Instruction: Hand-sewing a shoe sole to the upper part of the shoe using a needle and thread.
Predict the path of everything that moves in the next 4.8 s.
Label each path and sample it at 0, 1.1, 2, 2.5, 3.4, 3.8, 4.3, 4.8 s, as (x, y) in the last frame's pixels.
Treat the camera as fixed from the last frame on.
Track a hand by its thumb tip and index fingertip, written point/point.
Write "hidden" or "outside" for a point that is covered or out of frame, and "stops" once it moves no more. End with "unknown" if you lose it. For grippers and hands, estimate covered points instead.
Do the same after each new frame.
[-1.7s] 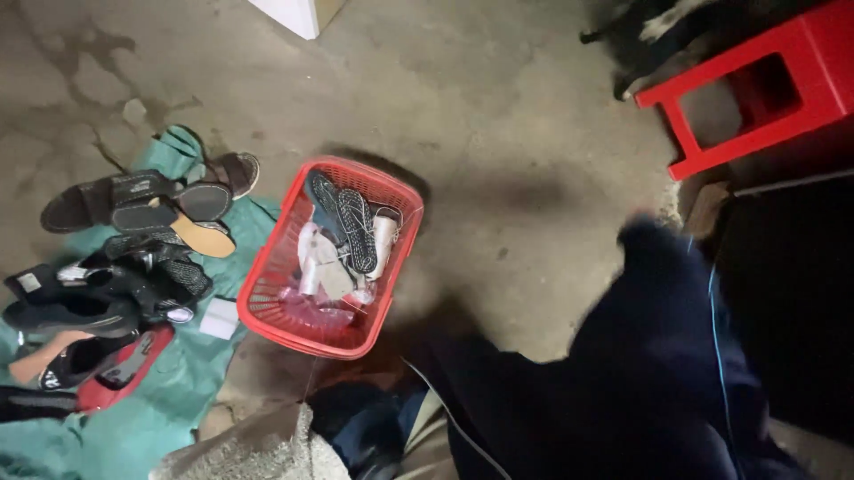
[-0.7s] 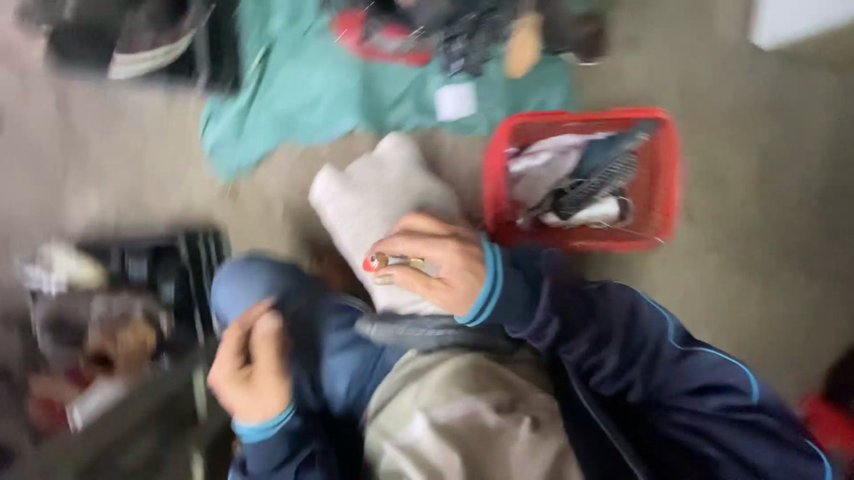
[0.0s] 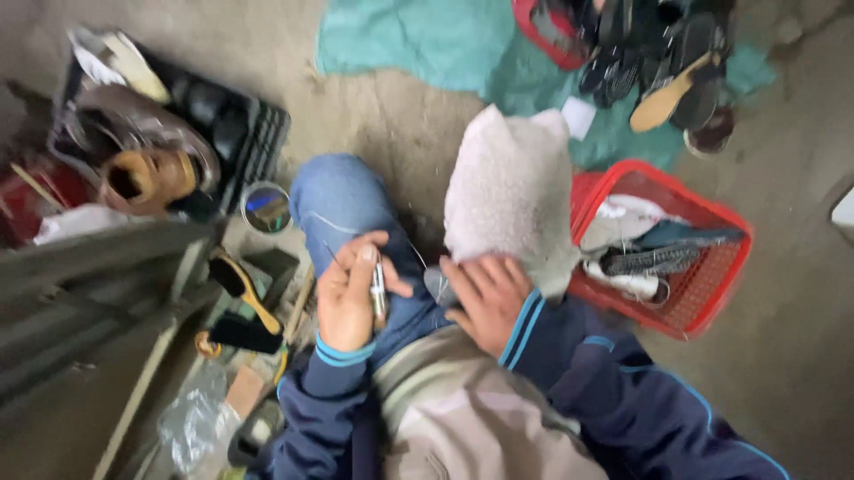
black flat shoe with buckle: (443, 284) (460, 187) (466, 181) (462, 199) (472, 195) (469, 187) (472, 192) (476, 194)
lighter with red top: (378, 287) (386, 245) (412, 254) (337, 287) (342, 258) (341, 252) (353, 243) (377, 243)
white thread: (407, 247) (407, 247) (428, 220) (368, 238) (381, 221) (391, 211) (394, 214) (412, 214)
left hand: (369, 251)/(384, 238) (406, 231)/(412, 230) (441, 247)/(440, 247) (365, 273)/(368, 271) (353, 253)/(358, 229) (331, 243)/(355, 221) (338, 224)/(377, 226) (367, 215)/(403, 236)
right hand: (450, 308)/(442, 260) (450, 188)/(455, 152) (427, 172)/(426, 169) (364, 200)/(359, 200) (371, 197)/(364, 190) (390, 173)/(382, 167) (395, 200)/(382, 192) (401, 205)/(388, 198)

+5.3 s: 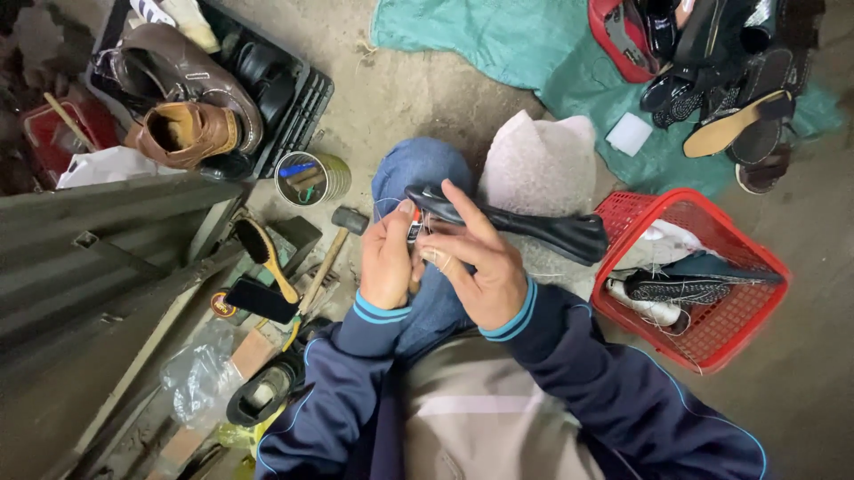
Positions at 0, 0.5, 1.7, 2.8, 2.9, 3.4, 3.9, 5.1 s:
black flat shoe with buckle: (514, 223) (513, 206) (517, 208) (513, 206) (513, 206) (502, 195) (479, 179) (488, 179)
lighter with red top: (414, 227) (415, 215) (424, 214) (428, 209) (426, 209) (344, 217) (288, 268) (280, 250)
white thread: (434, 247) (439, 229) (439, 232) (441, 236) (441, 236) (426, 231) (439, 229) (449, 225)
left hand: (406, 207)/(425, 235) (410, 197)/(426, 220) (417, 200)/(426, 228) (419, 198)/(427, 225) (418, 197)/(427, 223) (348, 221)/(365, 218) (294, 266)/(289, 272) (264, 298)/(236, 327)
right hand: (430, 248)/(422, 239) (434, 227)/(427, 218) (430, 240)/(424, 230) (429, 240)/(421, 233) (428, 240)/(421, 233) (451, 216)/(442, 210) (480, 187)/(470, 185) (494, 191)/(486, 187)

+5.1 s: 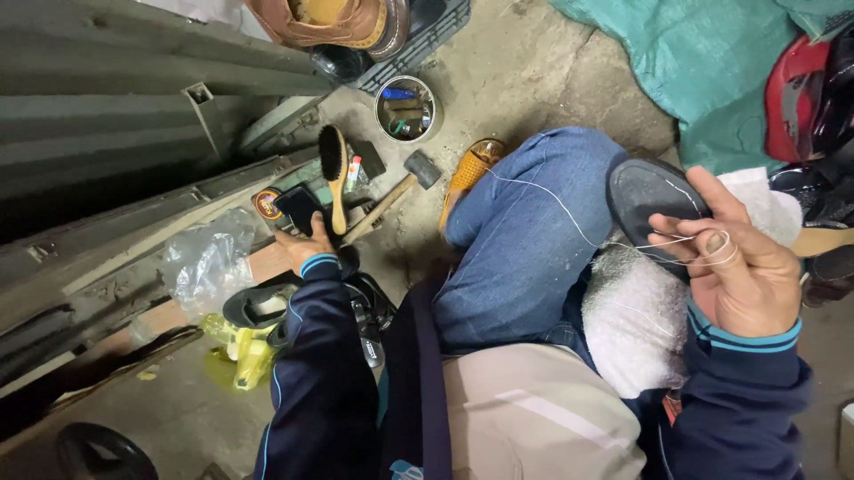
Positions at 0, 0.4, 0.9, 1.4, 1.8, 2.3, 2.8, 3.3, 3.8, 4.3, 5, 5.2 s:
black flat shoe with buckle: (657, 207) (657, 205) (659, 208) (659, 206) (657, 202) (659, 200) (709, 239) stops
white thread: (614, 244) (611, 241) (614, 242) (614, 240) (614, 238) (618, 241) (699, 288) (769, 378) (818, 383) (811, 401) (608, 300) (578, 283)
black smartphone: (302, 209) (296, 203) (299, 204) (302, 203) (310, 211) (326, 222) stops
left hand: (315, 213)/(274, 230) (320, 204)/(271, 213) (323, 208)/(268, 209) (326, 207)/(270, 207) (334, 225)/(295, 221) (476, 194)/(474, 175) (627, 330)/(642, 331) (644, 334)/(655, 331) (514, 240)/(519, 238) (422, 204)/(430, 201) (347, 193)/(353, 180) (362, 177)/(345, 155)
right hand: (702, 236)/(683, 225) (702, 237)/(682, 225) (706, 238)/(684, 225) (704, 235)/(684, 222) (701, 235)/(682, 223) (702, 238)/(683, 225) (701, 307)/(696, 293) (739, 361)/(729, 342) (794, 380)/(787, 361) (664, 324)/(672, 305) (574, 291)/(574, 273) (597, 305)/(603, 281)

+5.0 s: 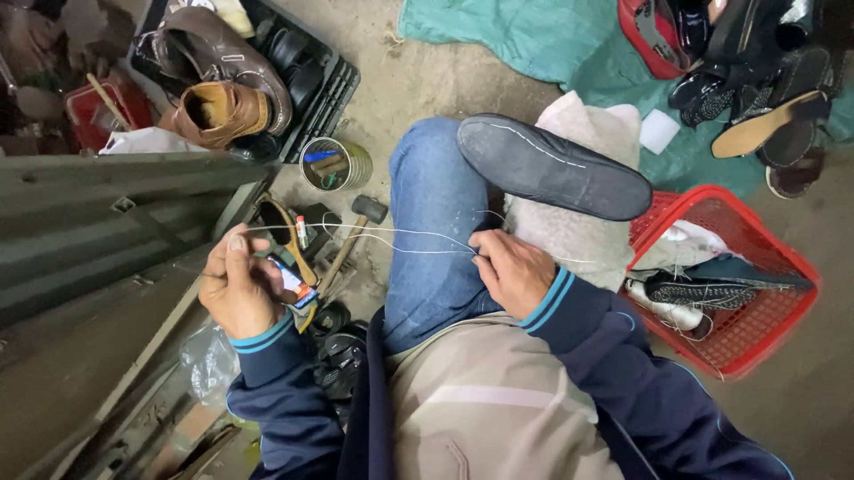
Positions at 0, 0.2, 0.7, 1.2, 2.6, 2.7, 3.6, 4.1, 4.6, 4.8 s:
black flat shoe with buckle: (554, 167) (554, 167) (551, 166) (479, 222) (500, 240) (501, 238) (491, 247) (480, 248) (497, 246) (531, 180)
wooden-handled sewing awl: hidden hidden (344, 222) (451, 258) (451, 252) (450, 249) (446, 226) (432, 209) (424, 240) (412, 232)
white thread: (394, 237) (386, 236) (626, 270) stops
left hand: (236, 240)/(241, 229) (259, 227)/(241, 214) (336, 214)/(344, 204) (435, 198)/(485, 191) (472, 241)/(467, 213) (470, 239)/(467, 212) (464, 211)/(456, 162) (457, 204)/(447, 148) (434, 186)/(448, 160) (462, 213)/(453, 178)
right hand: (480, 259)/(472, 242) (486, 261)/(476, 237) (591, 198)/(632, 160) (503, 301)/(509, 277) (543, 254)/(555, 192) (546, 253)/(556, 191) (515, 236)/(526, 173) (520, 229)/(520, 172) (559, 242)/(536, 171) (583, 173)/(618, 167)

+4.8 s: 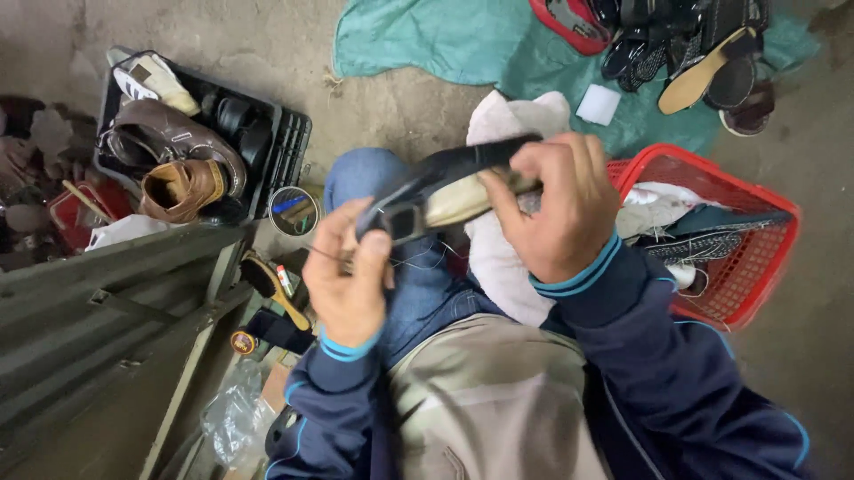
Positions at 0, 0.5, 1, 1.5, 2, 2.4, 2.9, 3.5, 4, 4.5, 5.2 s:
black flat shoe with buckle: (447, 189) (501, 172) (495, 193) (474, 202) (448, 250) (428, 237) (402, 235) (403, 247) (334, 285) (351, 267) (407, 253)
wooden-handled sewing awl: (342, 264) (416, 272) (422, 283) (403, 275) (375, 263) (383, 253) (389, 281) (382, 284) (232, 280) (284, 260) (351, 235)
pale pink towel: (514, 220) (514, 220) (514, 220) (514, 220) (514, 220) (514, 220) (514, 220) (514, 220) (509, 203) (498, 198) (517, 178)
left hand: (384, 236)/(370, 206) (463, 255)/(447, 223) (493, 302)/(456, 222) (453, 269)/(410, 201) (426, 252)/(378, 198) (399, 245)/(394, 204) (345, 225)/(381, 232) (348, 254)/(353, 186) (256, 319)/(262, 216) (295, 289)/(289, 195) (360, 253)/(376, 182)
right hand: (480, 174)/(506, 162) (504, 203)/(485, 186) (523, 212)/(490, 185) (536, 218)/(500, 213) (494, 290)/(459, 249) (439, 307)/(448, 273) (417, 289)/(411, 267) (433, 306)/(424, 283) (530, 208)/(532, 205) (465, 273)/(463, 265) (419, 300)/(433, 290)

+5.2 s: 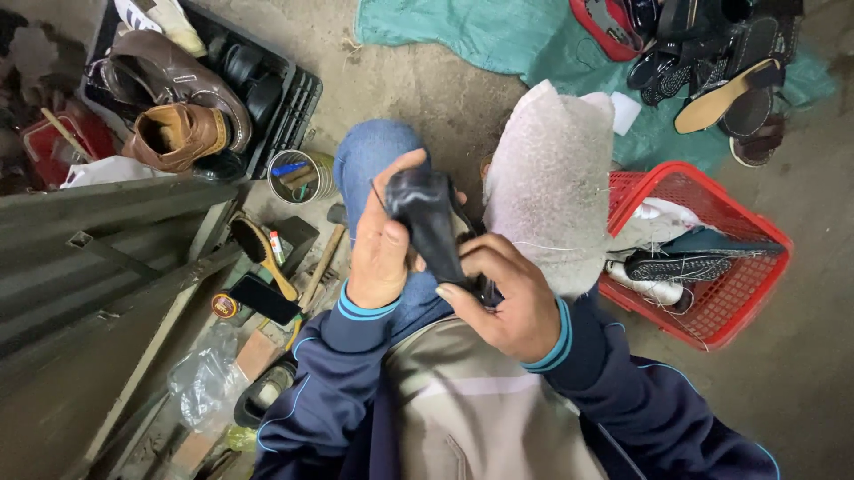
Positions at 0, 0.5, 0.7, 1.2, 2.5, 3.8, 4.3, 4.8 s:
black flat shoe with buckle: (438, 233) (489, 252) (494, 249) (494, 246) (497, 263) (503, 231) (492, 234) (488, 209)
wooden-handled sewing awl: (383, 207) (401, 206) (400, 213) (403, 215) (468, 245) (459, 214) (460, 217) (472, 204)
left hand: (395, 227)/(413, 154) (434, 198)/(439, 193) (440, 198)/(440, 193) (438, 197)/(438, 195) (448, 268)/(467, 245) (436, 243)/(455, 214) (431, 248)/(454, 219) (439, 226)/(478, 205)
right hand: (443, 285)/(458, 275) (520, 229)/(514, 230) (525, 214)/(516, 209) (523, 233)/(508, 218) (510, 263)/(505, 250) (504, 218)/(499, 212) (487, 255)/(492, 219) (488, 239)/(485, 214)

